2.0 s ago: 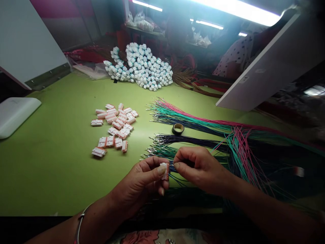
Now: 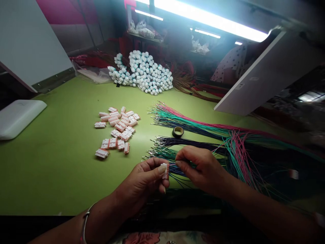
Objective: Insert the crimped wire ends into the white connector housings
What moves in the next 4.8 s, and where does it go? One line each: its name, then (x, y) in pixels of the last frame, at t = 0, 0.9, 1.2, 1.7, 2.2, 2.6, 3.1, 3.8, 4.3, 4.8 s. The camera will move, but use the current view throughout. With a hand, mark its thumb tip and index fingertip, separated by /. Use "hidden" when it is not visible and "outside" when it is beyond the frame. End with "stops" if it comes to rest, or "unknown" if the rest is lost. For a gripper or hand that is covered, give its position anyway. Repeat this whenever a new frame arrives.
white connector housing with attached wires: (165, 171) outside outside outside hidden hidden hidden hidden hidden hidden
white and orange connector housing: (127, 148) (127, 148) (127, 148) (127, 148) (127, 148) (127, 148) (127, 148) (138, 169) (154, 196) (156, 202)
green crimped wire: hidden hidden hidden hidden (189, 196) (197, 198) (187, 210) (169, 229) (167, 215) (167, 215)
left hand: (168, 167)/(169, 166) (169, 171)/(169, 163) (168, 171)/(168, 161) (164, 168)/(165, 158) (155, 170)/(156, 158) (115, 164)/(118, 153) (109, 161)/(110, 150) (136, 169)/(139, 167) (152, 198)/(158, 190) (155, 203)/(160, 194)
right hand: (179, 162)/(180, 167) (318, 211)/(317, 204) (308, 239)/(305, 226) outside/(286, 232) (203, 195)/(205, 201) (210, 204)/(212, 208) (198, 215)/(207, 228) (176, 231)/(176, 243) (170, 217)/(170, 228) (169, 217)/(168, 229)

